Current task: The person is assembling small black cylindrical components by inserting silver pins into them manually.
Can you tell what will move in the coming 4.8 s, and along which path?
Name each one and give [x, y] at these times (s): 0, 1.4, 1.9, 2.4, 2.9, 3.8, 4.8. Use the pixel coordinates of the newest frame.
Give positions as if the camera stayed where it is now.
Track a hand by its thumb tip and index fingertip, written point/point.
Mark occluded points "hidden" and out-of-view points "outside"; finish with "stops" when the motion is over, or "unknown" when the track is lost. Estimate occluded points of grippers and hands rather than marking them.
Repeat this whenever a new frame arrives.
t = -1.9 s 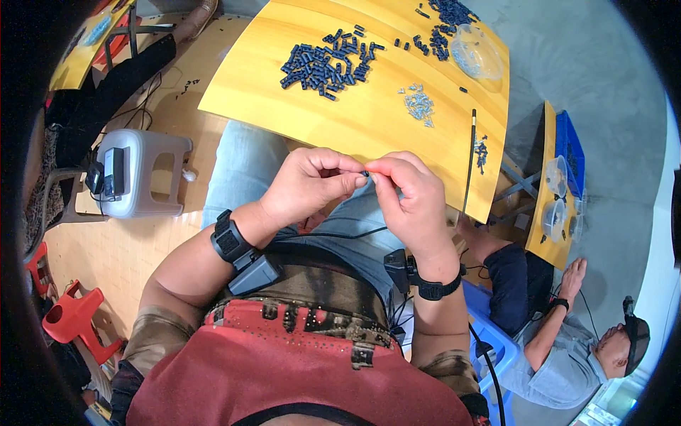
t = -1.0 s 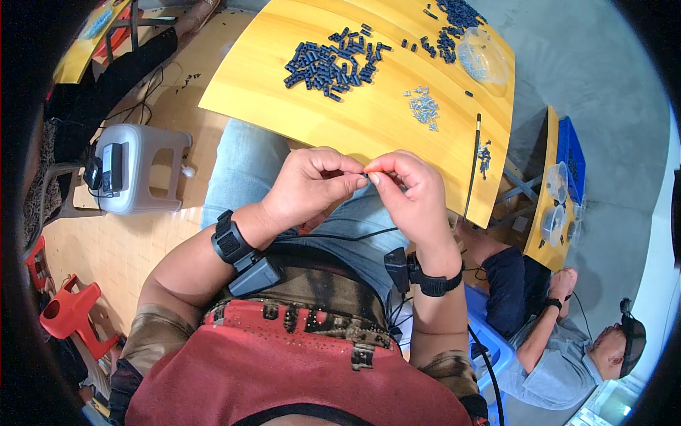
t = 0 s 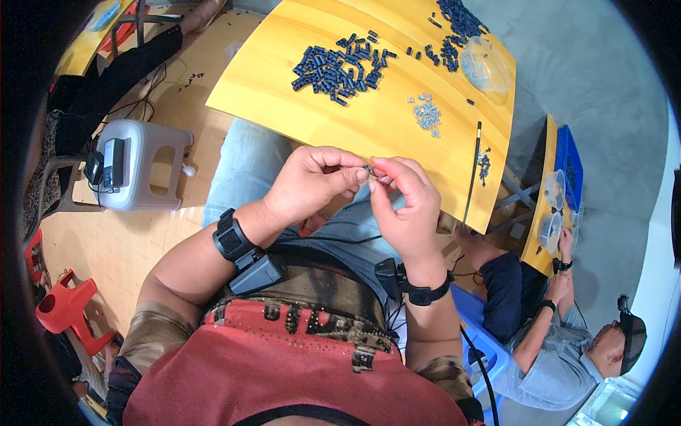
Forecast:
small black cylindrical component: [367, 168] hidden hidden [363, 161] [373, 134] [374, 133] [375, 141]
left hand: [361, 176]/[364, 176] [354, 170]/[357, 173] [360, 170]/[363, 173] [356, 160]/[359, 164] [366, 134]/[368, 139] [367, 134]/[373, 136] [366, 144]/[369, 145]
right hand: [373, 184]/[376, 167] [362, 178]/[368, 159] [367, 181]/[373, 165] [370, 175]/[378, 155] [460, 93]/[461, 90] [443, 69]/[444, 71] [398, 141]/[396, 132]

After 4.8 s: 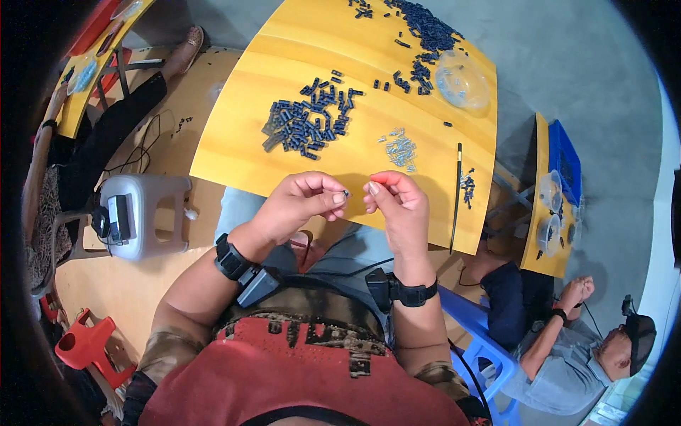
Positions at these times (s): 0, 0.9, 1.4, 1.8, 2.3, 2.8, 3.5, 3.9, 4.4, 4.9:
small black cylindrical component: [346, 193] [350, 205] [349, 207] [350, 211] [352, 214] [351, 216] [348, 222] [346, 231] [337, 240] [341, 220]
small black plastic piece: hidden hidden [363, 208] [363, 210] [358, 211] [355, 211] [353, 219] [350, 228] [343, 234] [348, 213]
left hand: [337, 198]/[341, 197] [343, 211]/[347, 208] [341, 214]/[345, 210] [344, 218]/[347, 215] [343, 221]/[348, 217] [343, 220]/[347, 217] [339, 222]/[344, 225] [337, 229]/[345, 234] [331, 233]/[341, 236] [335, 217]/[342, 222]
right hand: [369, 187]/[368, 177] [368, 200]/[368, 189] [365, 207]/[367, 201] [367, 212]/[369, 202] [363, 215]/[362, 207] [360, 216]/[358, 207] [360, 222]/[359, 216] [358, 229]/[357, 225] [352, 235]/[348, 231] [349, 222]/[345, 213]

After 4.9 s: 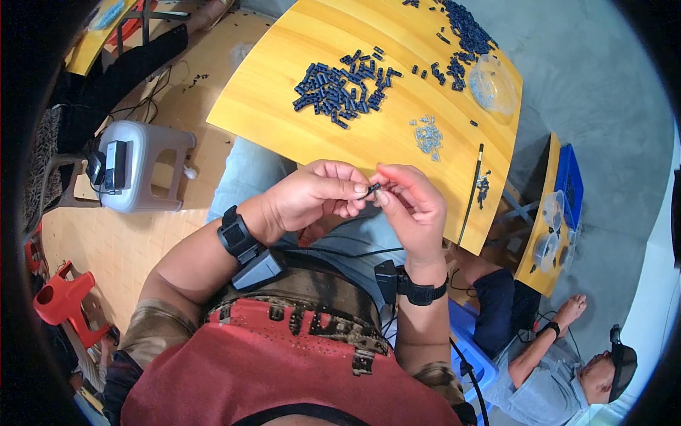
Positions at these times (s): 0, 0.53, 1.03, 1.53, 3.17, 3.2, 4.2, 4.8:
left hand: [362, 188]/[367, 195] [361, 183]/[365, 189] [361, 181]/[365, 191] [354, 188]/[362, 196] [348, 193]/[356, 201] [349, 193]/[356, 200] [347, 188]/[353, 196] [355, 217]/[360, 224]
right hand: [376, 196]/[374, 186] [374, 192]/[380, 177] [360, 198]/[376, 178] [359, 205]/[369, 187] [357, 205]/[366, 196] [358, 205]/[366, 196] [354, 201]/[365, 189] [418, 256]/[425, 253]

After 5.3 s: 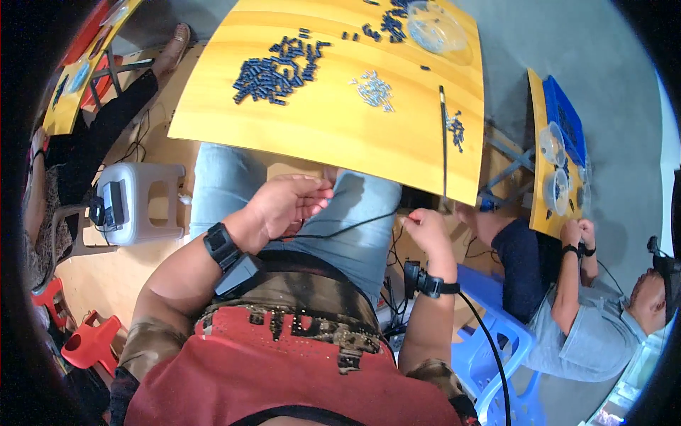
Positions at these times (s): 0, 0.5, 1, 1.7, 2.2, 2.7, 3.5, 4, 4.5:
left hand: [317, 183]/[325, 191] [303, 160]/[313, 168] [212, 81]/[220, 76] [223, 73]/[230, 65] [211, 75]/[219, 67] [215, 73]/[225, 66] [269, 71]/[259, 56] [276, 57]/[262, 39] [257, 50]/[263, 49]
right hand: [401, 222]/[408, 224] [342, 160]/[350, 151] [334, 108]/[337, 103] [300, 113]/[299, 103] [323, 86]/[315, 73] [304, 45]/[305, 27] [290, 72]/[288, 53] [318, 64]/[318, 47] unknown

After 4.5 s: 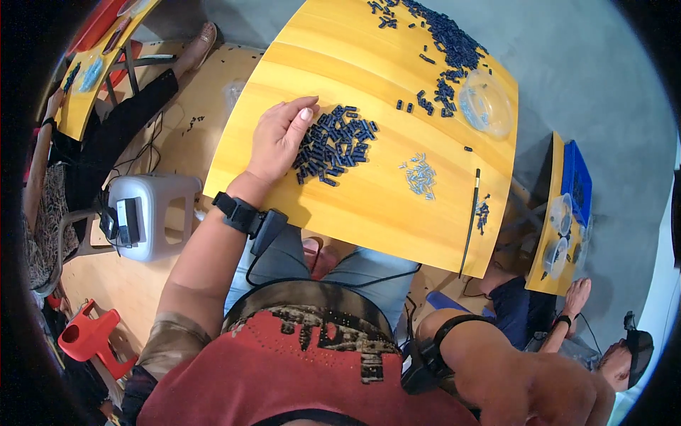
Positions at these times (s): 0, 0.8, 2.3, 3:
short black plastic piece: [410, 108] [410, 108] [411, 107] [408, 179]
right hand: outside outside [411, 112]/[415, 108] [404, 186]/[407, 183]

